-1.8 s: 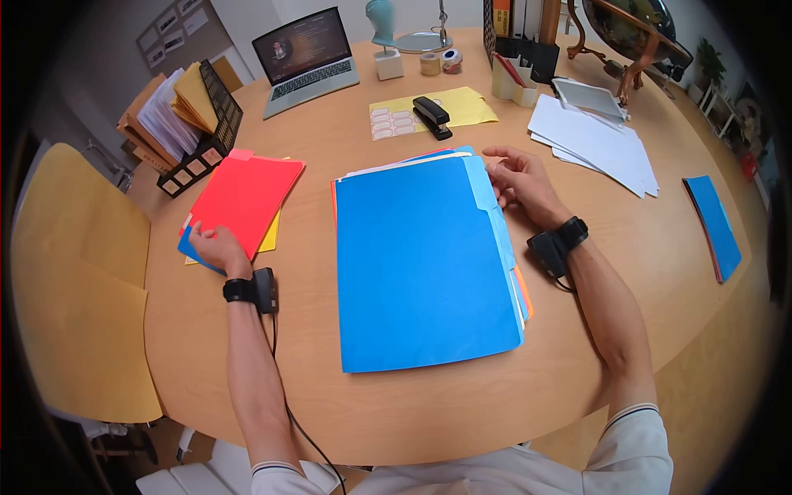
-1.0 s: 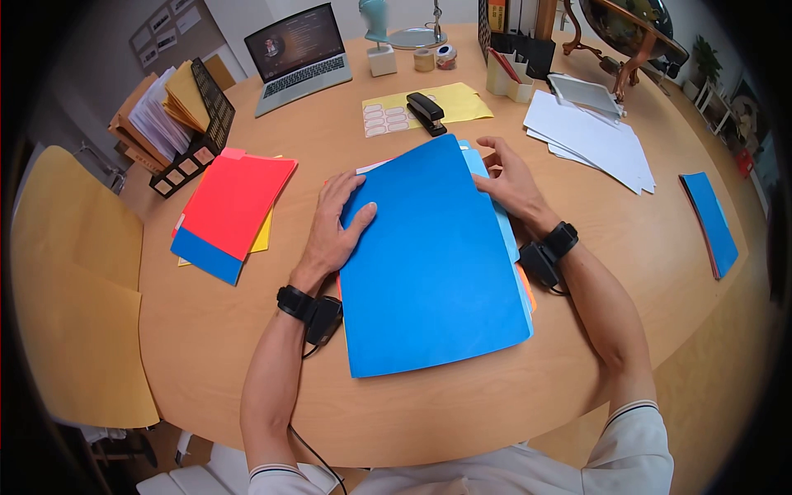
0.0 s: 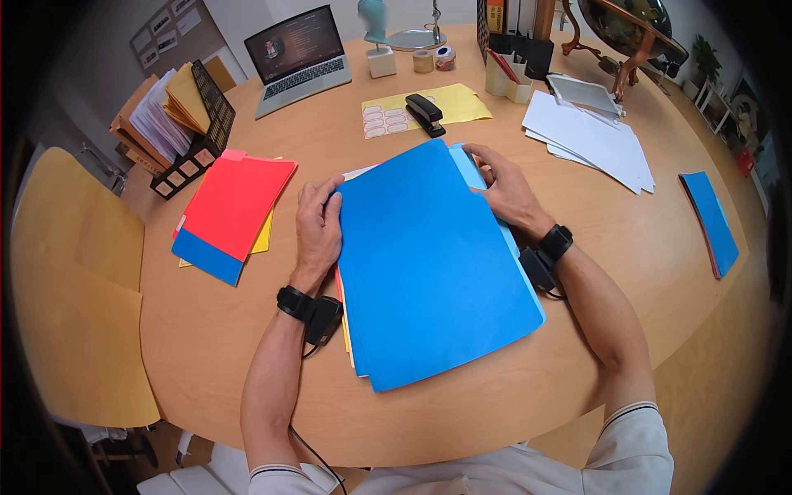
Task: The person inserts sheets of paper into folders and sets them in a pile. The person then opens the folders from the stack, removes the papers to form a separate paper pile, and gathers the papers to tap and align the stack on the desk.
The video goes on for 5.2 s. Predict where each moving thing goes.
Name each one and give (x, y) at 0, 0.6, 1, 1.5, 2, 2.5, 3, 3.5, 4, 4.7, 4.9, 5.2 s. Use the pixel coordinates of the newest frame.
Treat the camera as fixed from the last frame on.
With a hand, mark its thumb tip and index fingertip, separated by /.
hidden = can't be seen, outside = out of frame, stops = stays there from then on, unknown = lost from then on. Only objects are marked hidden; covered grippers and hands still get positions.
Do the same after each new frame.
blue file folder: (433, 262) (437, 257) (411, 266) (354, 303) stops
white paper sheet: hidden hidden (479, 242) (479, 242) (426, 275) (425, 271) (429, 239) (446, 177) (515, 139) (583, 135) stops
left hand: (339, 197)/(339, 179) (322, 190)/(332, 193) (308, 197)/(324, 198) (302, 204)/(313, 210) (296, 206)/(309, 211) (285, 210)/(303, 214) (289, 209)/(303, 211) (292, 217)/(304, 214) (288, 199)/(304, 213) stops
right hand: (460, 191)/(467, 151) (456, 192)/(460, 162) (452, 196)/(462, 160) (452, 197)/(462, 163) (441, 219)/(457, 168) (442, 221)/(460, 193) (460, 183)/(475, 187) (509, 146)/(504, 161) (578, 136)/(573, 155) (630, 165)/(620, 161) (631, 168)/(621, 164) (621, 159)/(614, 156)

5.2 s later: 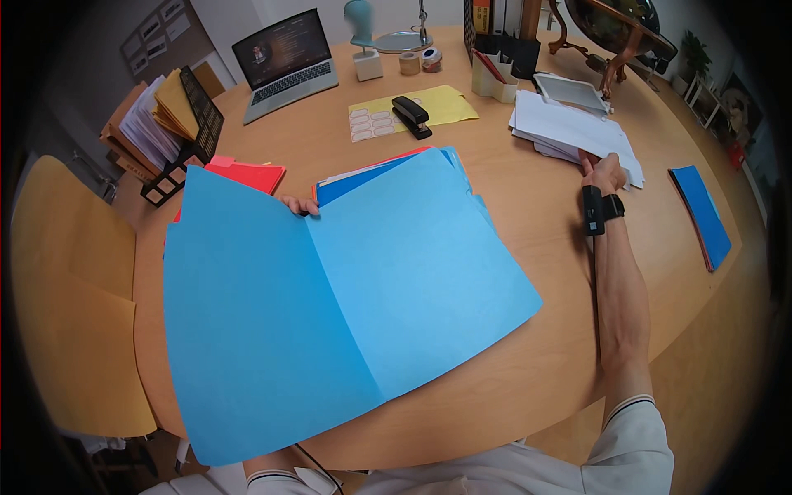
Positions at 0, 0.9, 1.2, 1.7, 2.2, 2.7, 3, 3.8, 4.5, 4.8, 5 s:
blue file folder: (343, 308) (344, 308) (345, 308) (421, 265) (419, 269) (418, 266) (395, 206) (368, 154) (254, 171) (221, 204) (223, 214)
left hand: (275, 210)/(296, 219) (277, 215)/(294, 221) (278, 212)/(295, 212) (288, 185)/(304, 206) (306, 191)/(306, 205) (315, 190)/(314, 213) (270, 188)/(286, 205) (319, 195)/(319, 212) (206, 208)/(222, 211) (181, 232)/(190, 231) (185, 239)/(178, 242)
right hand: (609, 156)/(602, 153) (598, 155)/(592, 152) (599, 134)/(583, 149) (527, 135)/(531, 158) (479, 156)/(494, 176) (477, 159)/(490, 177) (483, 161)/(491, 180) (473, 170)/(466, 170) stops

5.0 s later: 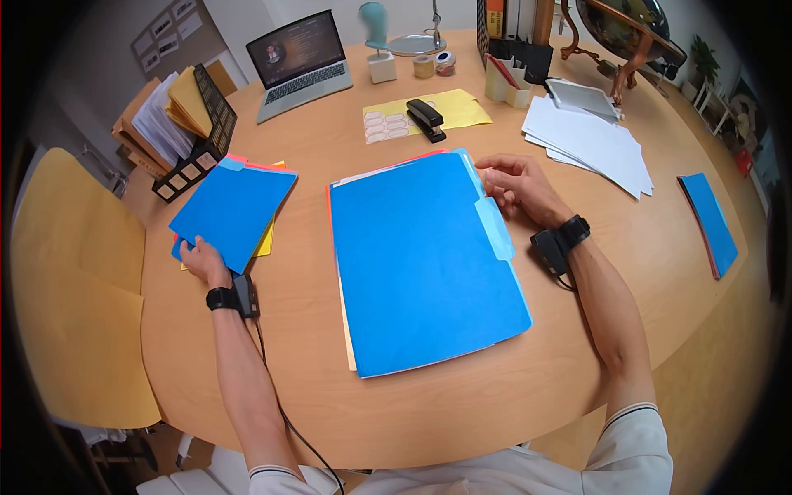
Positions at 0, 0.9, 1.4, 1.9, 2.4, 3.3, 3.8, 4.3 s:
blue file folder: (235, 212) (249, 185) stops
blue file folder: (427, 262) (428, 262) (432, 262) (430, 262) (434, 266) (361, 308) stops
left hand: (196, 235)/(189, 238) (354, 204)/(348, 183) (363, 213)/(357, 189) (353, 207)/(345, 184) (336, 200)/(339, 183) (319, 203)/(313, 215) (302, 205)/(302, 204) (304, 208)/(307, 201)
right hand: (487, 174)/(477, 171) (488, 196)/(478, 173) (479, 197)/(477, 172) (462, 196)/(471, 159) (460, 199)/(473, 158) (450, 208)/(471, 160) (456, 198)/(468, 158) (455, 201)/(453, 181)

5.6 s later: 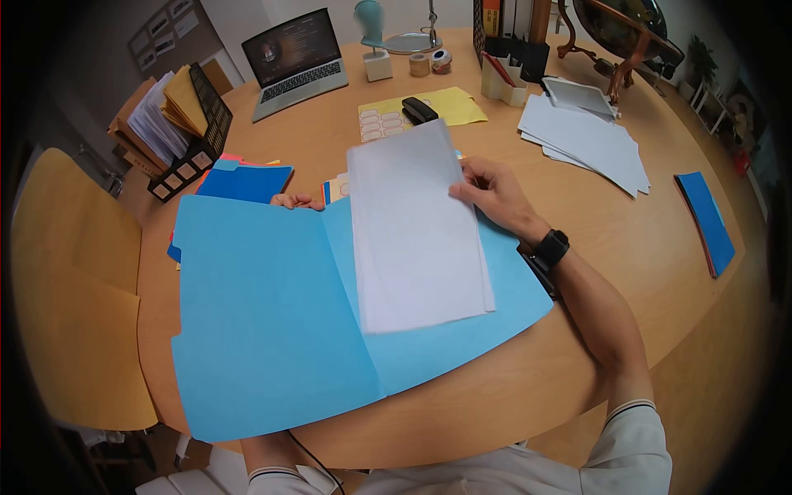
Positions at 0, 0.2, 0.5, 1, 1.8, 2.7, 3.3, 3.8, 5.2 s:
blue file folder: (351, 303) (354, 303) (353, 303) (354, 304) (353, 305) (351, 302) (349, 300) (421, 265) (386, 254)
white paper sheets: (415, 229) (423, 192) (442, 181) (540, 113) (585, 137) stops
left hand: (299, 206)/(298, 205) (299, 204)/(292, 206) (294, 209)/(298, 203) (292, 211)/(304, 200) (290, 209)/(302, 200) (291, 197)/(296, 206) (318, 196)/(316, 199) (340, 201)/(326, 200) (287, 184)/(282, 183)
right hand: (454, 193)/(473, 195) (470, 171)/(484, 180) (489, 160)/(497, 163) (567, 143)/(566, 146) (609, 163)/(610, 160) (550, 134)/(549, 154) (466, 207)/(491, 204) (470, 195)/(493, 205) (458, 198)/(450, 184)

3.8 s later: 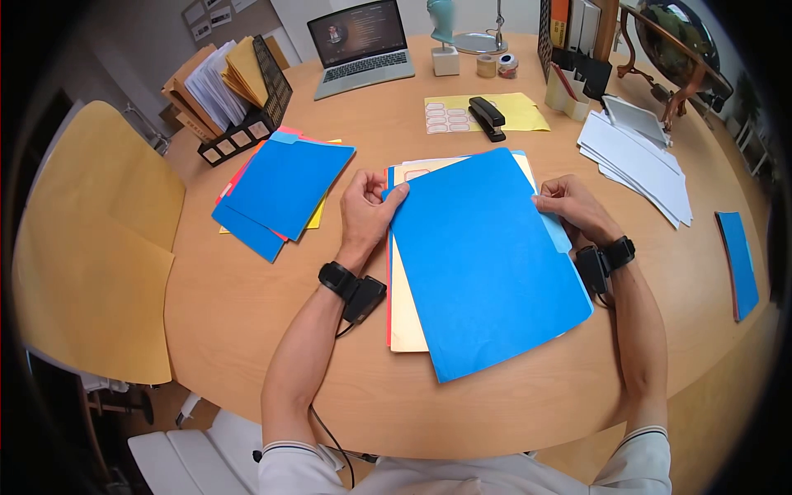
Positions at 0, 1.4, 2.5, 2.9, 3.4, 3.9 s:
blue file folder: (485, 260) (461, 244) (316, 137) (283, 159) (278, 186) (274, 191)
left hand: (405, 188)/(390, 184) (356, 163)/(351, 162) (279, 169)/(298, 189) (248, 185)/(261, 196) (248, 198)/(228, 203) (332, 199)/(303, 179)
right hand: (531, 201)/(551, 214) (523, 201)/(514, 187) (567, 153)/(540, 167) (560, 157)/(537, 169) (544, 165)/(531, 173) (540, 169)/(530, 176)

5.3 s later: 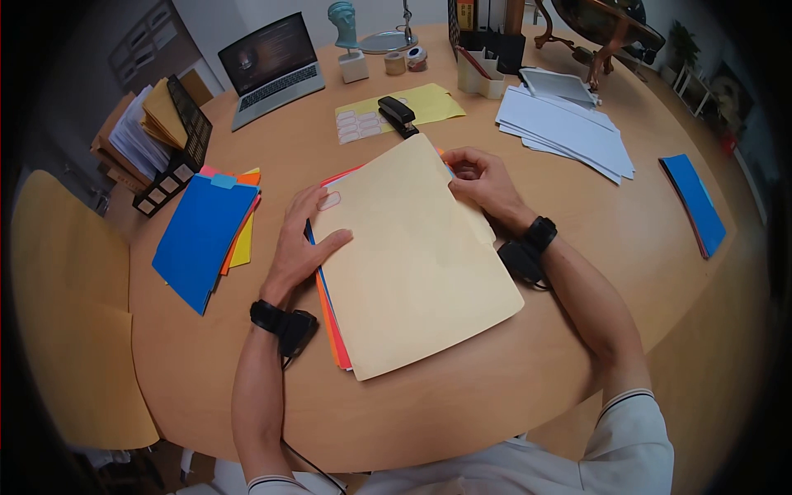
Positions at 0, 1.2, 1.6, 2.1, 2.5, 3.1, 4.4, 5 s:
manila file folder: (415, 257) (401, 255) (384, 258) (379, 259) (362, 261) (325, 298) (325, 305) (326, 305)
white paper sheets: hidden (419, 188) (419, 188) (419, 188) (419, 188) (419, 188) (427, 204) (464, 137)
left hand: (344, 237)/(326, 193) (332, 219)/(312, 188) (307, 197)/(310, 173) (277, 185)/(294, 172) (265, 186)/(288, 172) (262, 180)/(276, 180) (254, 224)/(265, 223) (289, 98)/(298, 104)
right hand: (449, 186)/(442, 163) (424, 248)/(397, 220) (414, 265)/(380, 217) (417, 265)/(381, 230) (416, 271)/(370, 222) (418, 259)/(397, 213) (464, 160)/(474, 167) (518, 133)/(515, 136)

